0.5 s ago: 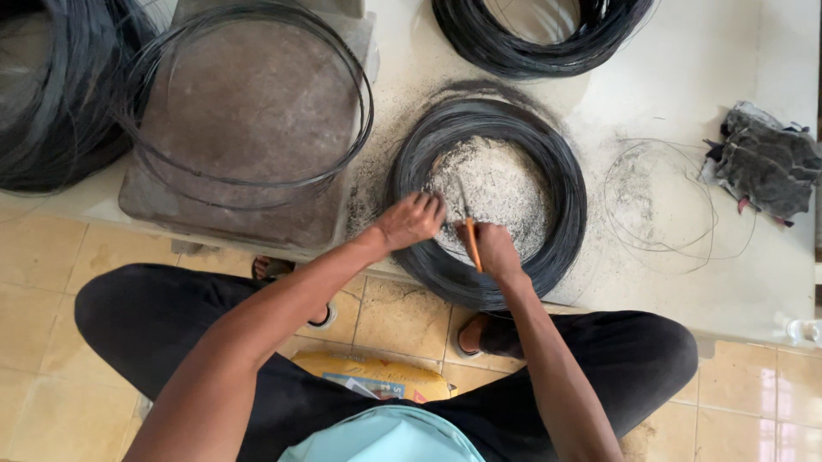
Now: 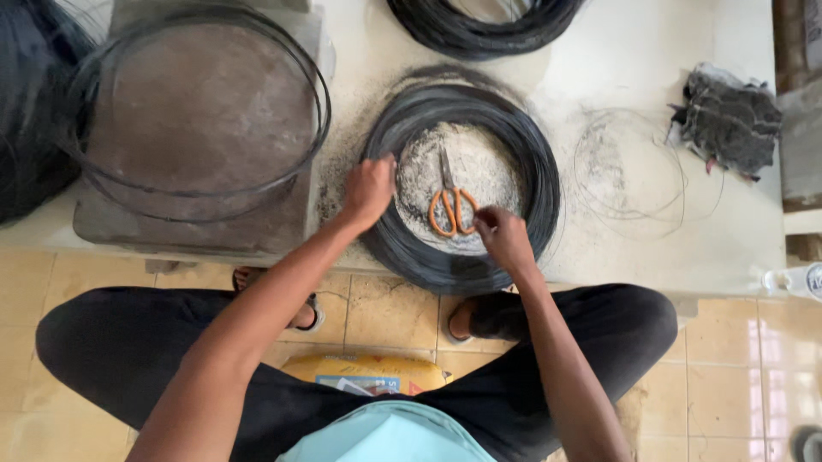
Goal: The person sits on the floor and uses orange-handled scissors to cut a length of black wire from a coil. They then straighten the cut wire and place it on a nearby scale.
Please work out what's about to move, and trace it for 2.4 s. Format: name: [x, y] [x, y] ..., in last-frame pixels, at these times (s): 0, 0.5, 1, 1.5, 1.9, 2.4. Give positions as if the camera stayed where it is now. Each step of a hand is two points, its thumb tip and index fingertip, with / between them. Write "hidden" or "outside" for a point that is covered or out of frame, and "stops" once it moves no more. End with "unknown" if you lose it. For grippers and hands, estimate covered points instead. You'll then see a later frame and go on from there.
left hand: [397, 170]/[395, 170] [387, 167]/[384, 167] [369, 164]/[364, 153] [394, 168]/[394, 166] [405, 175]/[409, 175] [405, 187]/[408, 179]
right hand: [474, 223]/[476, 213] [423, 289]/[432, 280] [452, 274]/[450, 265] [452, 295]/[448, 283] [432, 180]/[419, 192] [423, 170]/[428, 165]

